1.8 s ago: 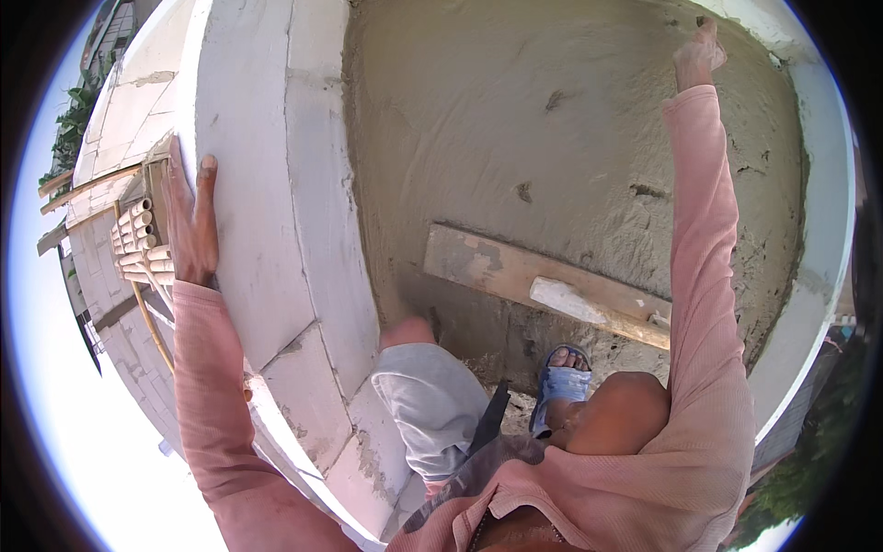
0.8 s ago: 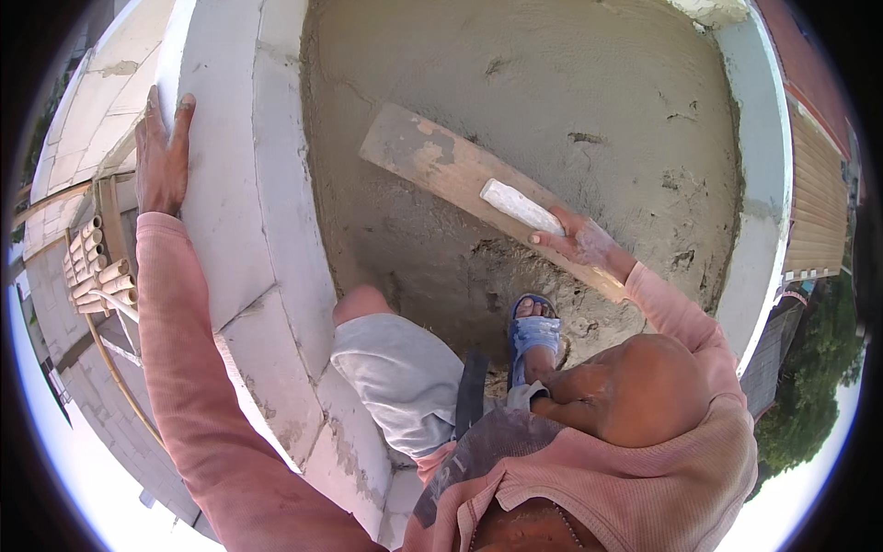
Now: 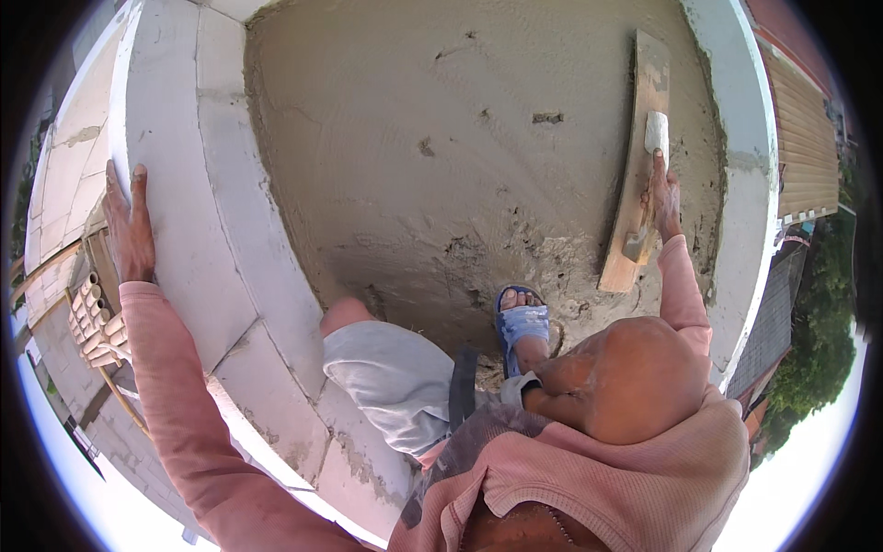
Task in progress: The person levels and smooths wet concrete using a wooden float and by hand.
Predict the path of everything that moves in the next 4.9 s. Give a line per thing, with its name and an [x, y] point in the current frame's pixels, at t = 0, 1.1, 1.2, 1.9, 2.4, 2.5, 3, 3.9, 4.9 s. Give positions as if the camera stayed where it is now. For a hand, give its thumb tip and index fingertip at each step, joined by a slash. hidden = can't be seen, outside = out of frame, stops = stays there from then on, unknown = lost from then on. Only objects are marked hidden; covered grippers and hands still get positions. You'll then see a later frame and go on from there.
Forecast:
long wooden float with white-tipped handle: [643, 163] [482, 223] stops
right hand: [659, 153]/[648, 172] [571, 136]/[562, 117] [574, 136]/[563, 117] [606, 67]/[598, 73] [448, 32]/[456, 26] [460, 42]/[462, 37] [486, 7]/[481, 14] [536, 139]/[531, 117] [476, 79]/[477, 58]

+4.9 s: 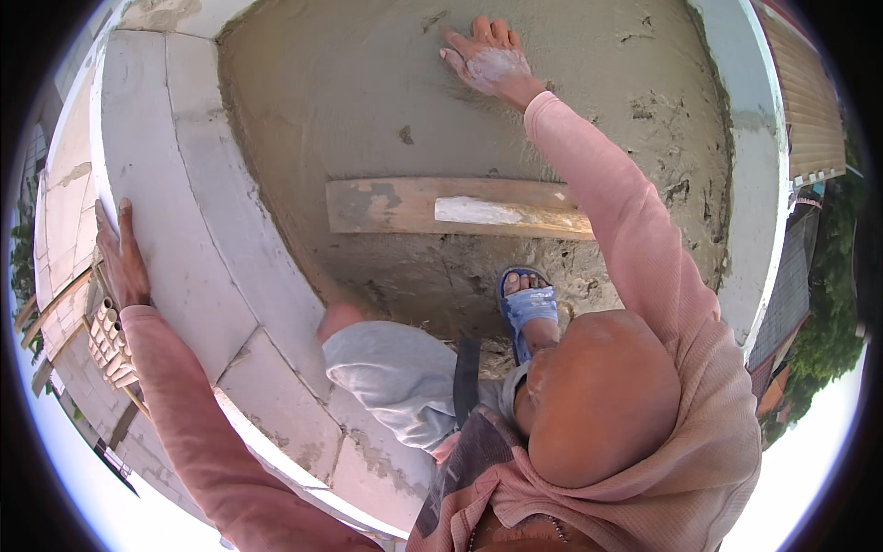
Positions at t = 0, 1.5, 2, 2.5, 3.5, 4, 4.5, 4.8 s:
long wooden float with white-tipped handle: [472, 207] [271, 157] [329, 117] [454, 65] [443, 5] stops
right hand: [452, 56]/[450, 35] [248, 136]/[263, 146] [310, 96]/[328, 110] [433, 45]/[449, 62] outside outside outside outside

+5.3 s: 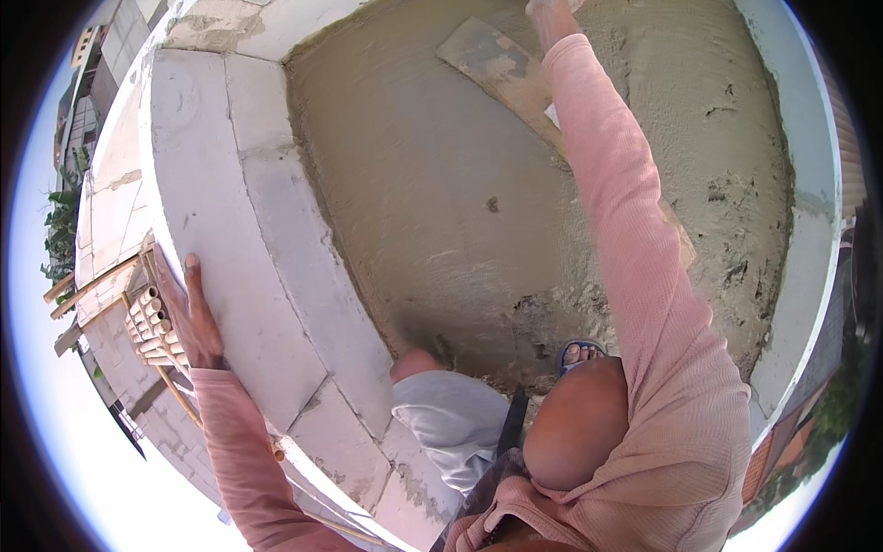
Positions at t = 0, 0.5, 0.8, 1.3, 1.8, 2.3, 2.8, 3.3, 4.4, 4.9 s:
long wooden float with white-tipped handle: [552, 121] [552, 121] [552, 121] [552, 121] [552, 121] [578, 150] [559, 177] [468, 174] [700, 153] [745, 158]
right hand: outside outside [601, 14]/[606, 11] [607, 1]/[611, 7] [199, 45]/[192, 46] [607, 207]/[619, 183] [581, 217]/[581, 224] [478, 196]/[500, 178] [701, 165]/[692, 180] [747, 170]/[740, 183]

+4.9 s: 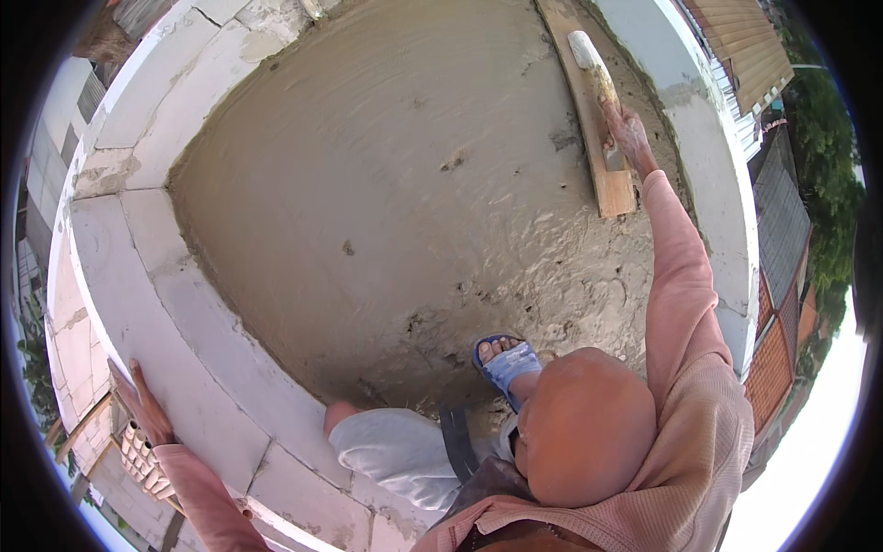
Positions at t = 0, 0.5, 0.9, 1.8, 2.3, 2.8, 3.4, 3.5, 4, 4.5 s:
long wooden float with white-tipped handle: [593, 91] [565, 87] [596, 84] [609, 95] [554, 63] [454, 112] [400, 176] [427, 137] [437, 116] [437, 116]
right hand: [600, 101]/[603, 117] [583, 111]/[588, 100] [603, 88]/[609, 95] [628, 101]/[624, 120] [553, 72]/[568, 73] [476, 133]/[487, 118] [443, 213]/[440, 186] [451, 179]/[456, 158] [365, 98]/[374, 86] [293, 83]/[302, 75]

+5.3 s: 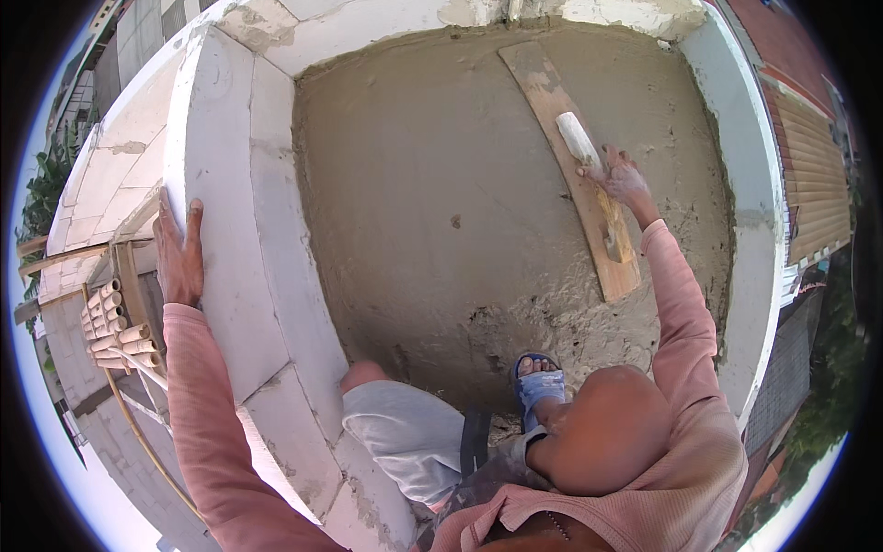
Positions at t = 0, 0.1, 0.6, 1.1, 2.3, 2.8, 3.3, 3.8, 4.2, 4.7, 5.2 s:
long wooden float with white-tipped handle: [579, 163] [579, 164] [562, 114] [497, 81] [624, 179] [647, 187] [487, 168] [443, 228] [529, 188] [536, 179] [536, 179]
left hand: [196, 202]/[160, 191] [198, 203]/[161, 192] [195, 207]/[161, 196] [196, 212]/[159, 198] [191, 205]/[161, 191] [191, 206]/[160, 193] [197, 203]/[161, 190] [197, 203]/[160, 193] [204, 201]/[163, 192] [208, 193]/[167, 184] [211, 185]/[176, 171]
right hand: [583, 166]/[606, 144] [580, 173]/[595, 153] [583, 124]/[581, 101] [513, 81]/[509, 64] [621, 168]/[638, 174] [651, 168]/[662, 184] [472, 150]/[498, 150] [448, 237]/[471, 221] [514, 182]/[538, 176] [363, 141]/[363, 139] unknown

